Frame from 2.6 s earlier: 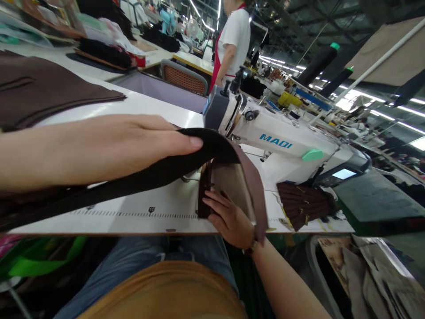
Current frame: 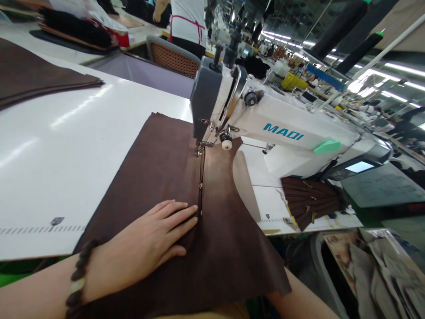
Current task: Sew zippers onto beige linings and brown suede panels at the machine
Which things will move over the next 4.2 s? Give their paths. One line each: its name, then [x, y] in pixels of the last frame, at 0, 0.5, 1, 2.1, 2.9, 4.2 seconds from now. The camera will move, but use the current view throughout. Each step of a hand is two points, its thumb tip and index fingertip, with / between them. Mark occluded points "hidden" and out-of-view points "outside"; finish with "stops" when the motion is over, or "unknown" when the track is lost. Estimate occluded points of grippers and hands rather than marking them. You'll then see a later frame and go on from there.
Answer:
brown suede panel with zipper and beige lining: [193, 195] [192, 195] [192, 196] [192, 193] [193, 179] [191, 172]
left hand: [191, 248]/[199, 221] [194, 248]/[203, 225] [193, 249]/[203, 223] [186, 252]/[203, 225] [184, 226]/[199, 204] [191, 215]/[201, 195]

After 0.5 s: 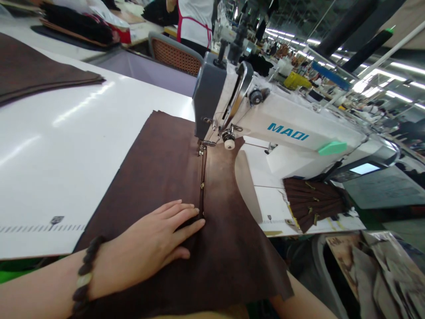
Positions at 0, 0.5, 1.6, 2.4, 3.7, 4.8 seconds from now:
brown suede panel with zipper and beige lining: [193, 195] [193, 196] [193, 192] [194, 179] [192, 171] [190, 162]
left hand: [194, 249]/[204, 225] [194, 250]/[203, 224] [186, 252]/[204, 225] [185, 226]/[200, 204] [192, 215]/[202, 194] [194, 202]/[201, 185]

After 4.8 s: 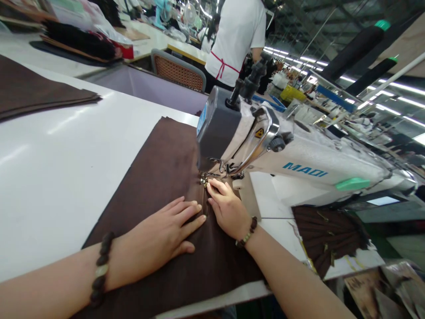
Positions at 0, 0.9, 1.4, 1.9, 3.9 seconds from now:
brown suede panel with zipper and beige lining: [191, 193] [190, 188] [191, 188] [190, 186] [185, 167]
left hand: [195, 244]/[204, 222] [201, 242]/[207, 215] [198, 239]/[206, 215] [201, 232]/[206, 214] [201, 205]/[207, 190]

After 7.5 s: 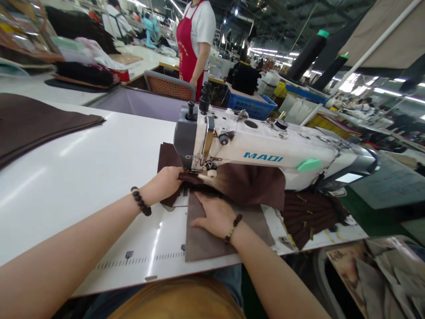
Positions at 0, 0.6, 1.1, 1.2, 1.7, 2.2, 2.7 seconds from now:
brown suede panel with zipper and beige lining: [222, 184] [226, 182] [224, 184] [226, 186] [233, 190] [227, 188] [221, 187]
left hand: [182, 176]/[188, 179] [190, 186]/[190, 184] [182, 192]/[186, 193] [183, 195]/[186, 198] [190, 193]/[191, 200] [187, 205]/[191, 195] [194, 217]/[193, 189]
right hand: [190, 225]/[194, 192] [194, 230]/[183, 212] [205, 169]/[207, 164] unknown

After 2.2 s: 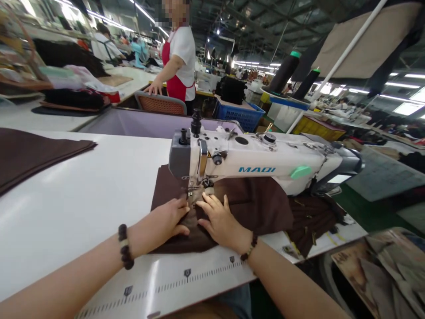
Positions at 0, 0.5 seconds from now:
left hand: [187, 226]/[190, 213] [195, 238]/[192, 207]

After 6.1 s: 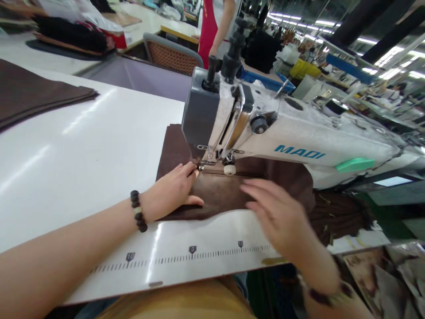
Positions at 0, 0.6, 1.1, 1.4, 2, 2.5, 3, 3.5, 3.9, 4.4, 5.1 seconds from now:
brown suede panel with zipper and beige lining: [229, 186] [235, 181] [235, 183] [235, 183] [236, 182] [236, 180] [234, 179] [236, 180] [232, 176] [207, 228] [205, 222]
left hand: [204, 203]/[198, 176] [204, 203]/[198, 176] [206, 202]/[200, 177] [202, 204]/[199, 176] [199, 204]/[201, 178] [200, 201]/[201, 178] [202, 198]/[202, 175] [202, 197]/[201, 175] [200, 194]/[203, 176] [199, 198]/[202, 185] [200, 206]/[204, 184]

